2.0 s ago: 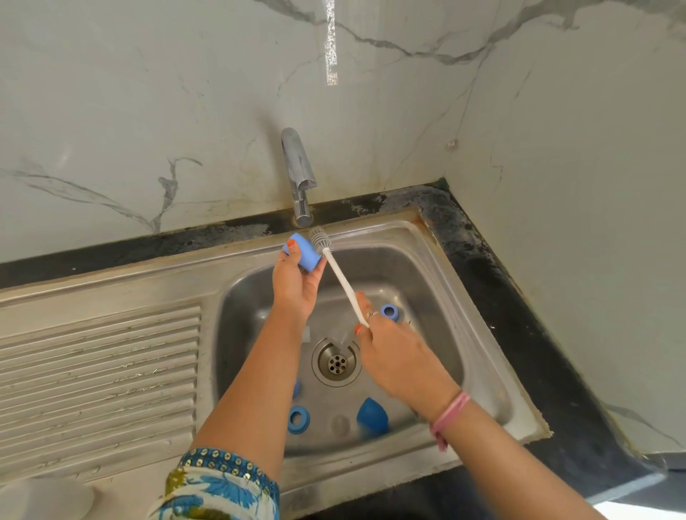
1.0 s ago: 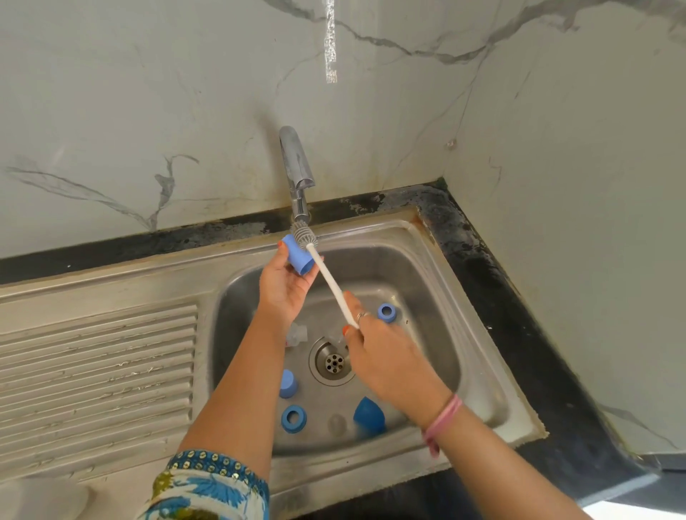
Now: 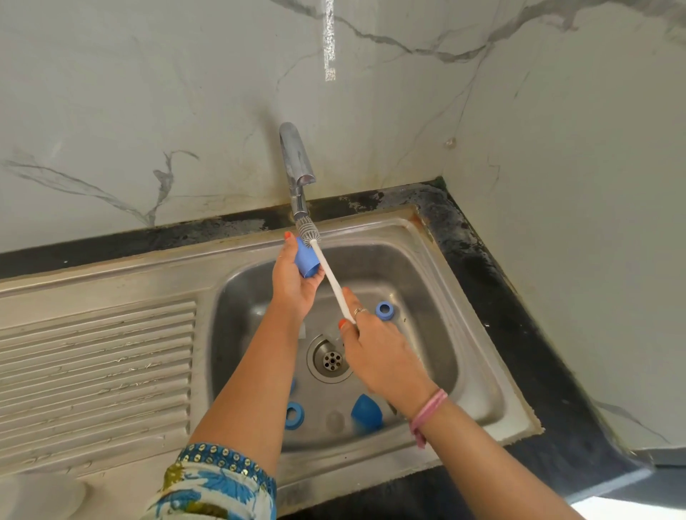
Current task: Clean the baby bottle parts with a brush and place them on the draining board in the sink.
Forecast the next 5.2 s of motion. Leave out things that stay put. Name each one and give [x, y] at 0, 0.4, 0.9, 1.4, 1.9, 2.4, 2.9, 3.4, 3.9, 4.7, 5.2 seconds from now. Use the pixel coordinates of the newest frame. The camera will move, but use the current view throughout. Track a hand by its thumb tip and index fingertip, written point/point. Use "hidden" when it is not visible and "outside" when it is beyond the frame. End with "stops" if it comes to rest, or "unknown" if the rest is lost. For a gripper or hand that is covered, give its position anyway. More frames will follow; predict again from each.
white and grey bottle brush: [342, 302] [339, 308] [342, 327] [345, 303] [346, 307] [357, 320] [346, 301] [346, 301] [347, 321] [337, 295] [342, 317]
light blue bottle cap: [307, 258] [295, 261] [292, 263] [295, 261] [298, 253] [297, 255] [307, 255] [301, 253] [288, 249] [294, 249] [281, 246]
left hand: [293, 238]/[305, 243] [280, 241]/[293, 249] [277, 244]/[289, 252] [283, 243]/[295, 250] [283, 242]/[296, 246] [284, 244]/[299, 249] [283, 235]/[304, 244] [282, 238]/[302, 247] [270, 239]/[285, 242] [281, 240]/[299, 239] [268, 237]/[285, 238]
right hand: [344, 319]/[344, 285] [339, 322]/[339, 293] [348, 346]/[342, 309] [346, 312]/[340, 282] [352, 327]/[349, 290] [358, 335]/[355, 299] [349, 319]/[349, 281] [352, 318]/[349, 281] [353, 343]/[350, 301] [341, 309]/[337, 274] [347, 340]/[343, 301]

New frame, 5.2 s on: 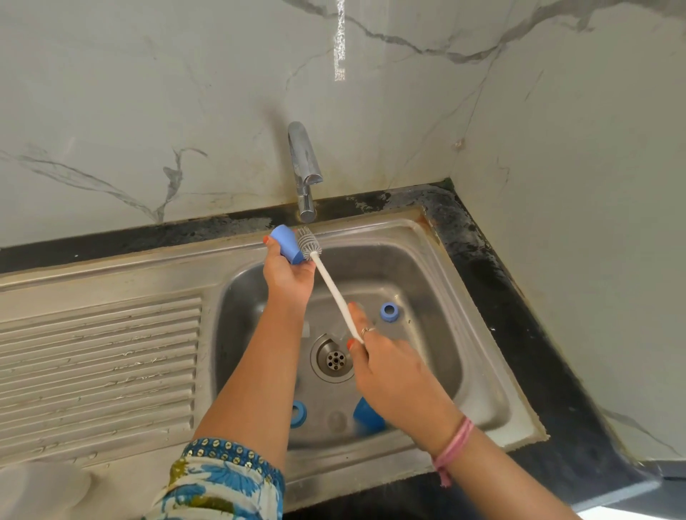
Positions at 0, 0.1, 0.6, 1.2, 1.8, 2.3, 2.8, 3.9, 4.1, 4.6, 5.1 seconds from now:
white and grey bottle brush: [347, 316] [349, 309] [346, 298] [373, 285] [375, 305] [379, 313] [405, 322] [288, 399] [255, 426] [260, 452] [334, 415]
light blue bottle cap: [287, 244] [296, 249] [305, 248] [317, 250] [314, 253] [312, 257] [320, 256] [175, 378] [149, 431] [141, 484] [139, 478]
left hand: [275, 234]/[292, 236] [281, 238]/[299, 240] [291, 224]/[307, 228] [313, 237]/[315, 238] [335, 258]/[311, 241] [334, 262]/[309, 245] [346, 262]/[316, 248] [189, 396]/[173, 360] [137, 452]/[138, 407] [128, 498]/[134, 468] [212, 410]/[202, 379]
right hand: [351, 339]/[349, 301] [353, 329]/[350, 293] [350, 316]/[344, 281] [372, 295]/[367, 263] [380, 321]/[374, 287] [382, 326]/[372, 293] [408, 333]/[395, 296] [287, 407]/[266, 378] [252, 436]/[232, 412] [253, 463]/[241, 432] [325, 427]/[324, 391]

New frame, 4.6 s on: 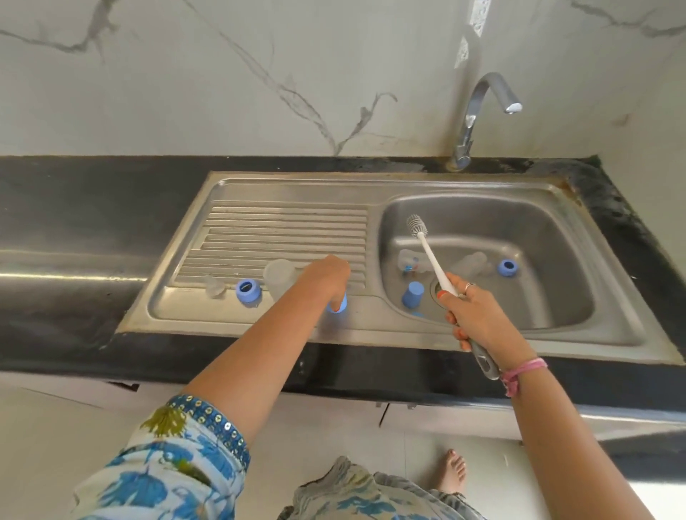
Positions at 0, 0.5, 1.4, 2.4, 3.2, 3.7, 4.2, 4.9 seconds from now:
white and grey bottle brush: [447, 286] [499, 283] [555, 273] [534, 253] [548, 248] [549, 258] [558, 246] [553, 234]
left hand: [332, 309]/[333, 296] [393, 270]/[382, 252] [464, 277]/[461, 277] [438, 269]/[436, 255] [478, 267]/[480, 253] [487, 264]/[493, 261] [500, 236]/[505, 227] [456, 175]/[473, 134]
right hand: [442, 291]/[432, 273] [493, 287]/[491, 267] [556, 278]/[542, 264] [530, 255]/[525, 241] [542, 252]/[539, 235] [544, 259]/[538, 245] [553, 247]/[547, 233] [550, 239]/[544, 224]

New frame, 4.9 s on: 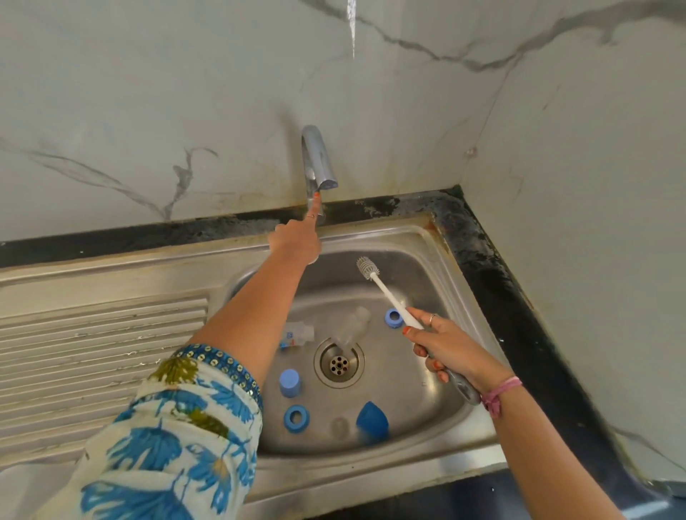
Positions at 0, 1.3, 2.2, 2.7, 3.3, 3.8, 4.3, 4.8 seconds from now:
white and grey bottle brush: [411, 321] [414, 324] [415, 316] [410, 316] [387, 310] [373, 326] [388, 321] [380, 321]
clear bottle nipple: hidden [332, 251] [331, 247] [329, 247] [327, 227] [328, 230] [328, 234] [329, 237]
chrome tap lever: [314, 206] [302, 220] stops
left hand: [307, 241]/[318, 191] [337, 253]/[343, 253] [331, 237]/[330, 242] [336, 233]/[334, 243] [328, 226]/[337, 220] [341, 233]/[342, 238] [332, 237]/[341, 240] [332, 220]/[340, 227]
right hand: [407, 328]/[400, 307] [408, 332]/[403, 309] [414, 324]/[405, 297] [415, 326]/[405, 290] [395, 316]/[379, 297] [373, 333]/[368, 299] [393, 334]/[387, 297] [382, 326]/[369, 307]

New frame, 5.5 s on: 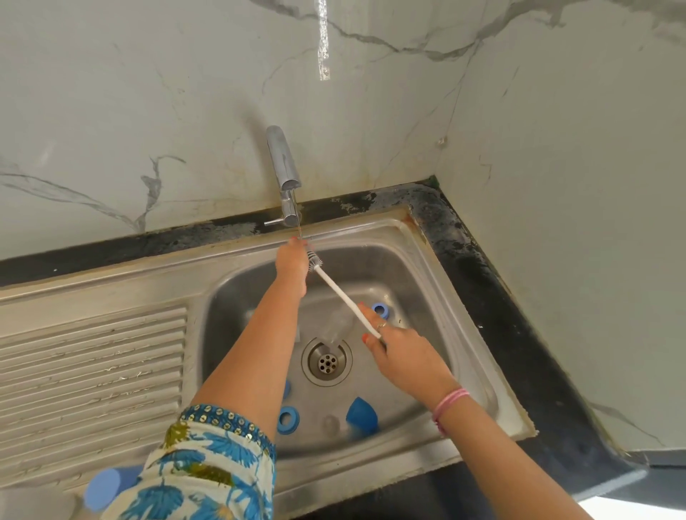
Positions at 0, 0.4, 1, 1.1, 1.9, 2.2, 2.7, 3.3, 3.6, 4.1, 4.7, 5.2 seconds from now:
white and grey bottle brush: [364, 322] [355, 328] [357, 327] [357, 327] [359, 326] [388, 328] [351, 305] [335, 312] [345, 285] [349, 286] [352, 294] [344, 301]
clear bottle nipple: [298, 243] [296, 247] [298, 237] [305, 234] [313, 242] [316, 245] [299, 243] [289, 248] [303, 244] [303, 243] [307, 247] [302, 245]
left hand: [296, 240]/[314, 244] [298, 232]/[301, 239] [298, 218]/[303, 220] [304, 216]/[313, 217] [298, 252]/[303, 248] [322, 242]/[321, 239] [312, 254]/[300, 237] [300, 256]/[289, 244] [315, 256]/[309, 240] [311, 251]/[306, 237] [305, 241]/[311, 238] [296, 237]/[302, 237]
right hand: [369, 335]/[360, 303] [360, 335]/[348, 334] unknown

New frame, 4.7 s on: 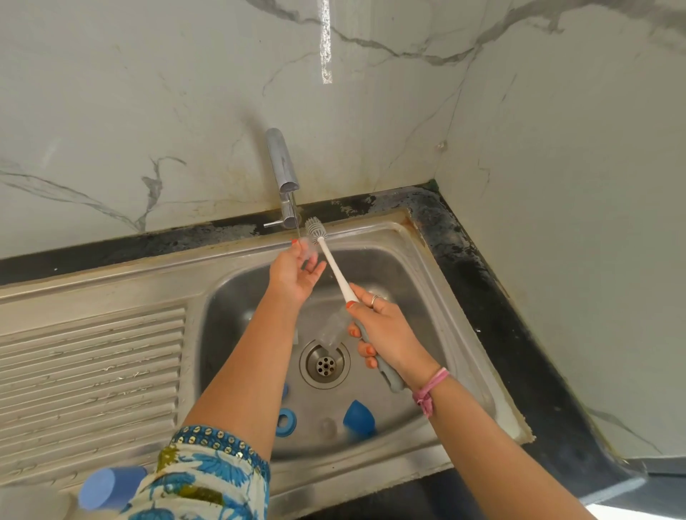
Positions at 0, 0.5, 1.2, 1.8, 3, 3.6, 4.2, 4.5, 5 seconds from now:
white and grey bottle brush: [350, 297] [342, 304] [344, 316] [339, 315] [345, 295] [347, 312] [353, 304] [332, 319] [232, 386]
clear bottle nipple: [307, 250] [301, 248] [299, 248] [297, 249] [308, 241] [302, 244] [296, 246] [270, 257] [77, 328]
left hand: [304, 243]/[310, 241] [296, 239]/[302, 239] [294, 234]/[298, 232] [291, 235]/[300, 235] [298, 236]/[308, 243] [290, 240]/[298, 242] [294, 243]/[279, 241] [276, 263]/[257, 252] [93, 344]/[82, 338]
right hand: [351, 303]/[345, 279] [342, 312]/[335, 283] [344, 324]/[337, 292] [339, 325]/[333, 295] [343, 297]/[343, 266] [349, 324]/[347, 290] [354, 316]/[348, 284] [331, 326]/[322, 296] [230, 395]/[227, 402]

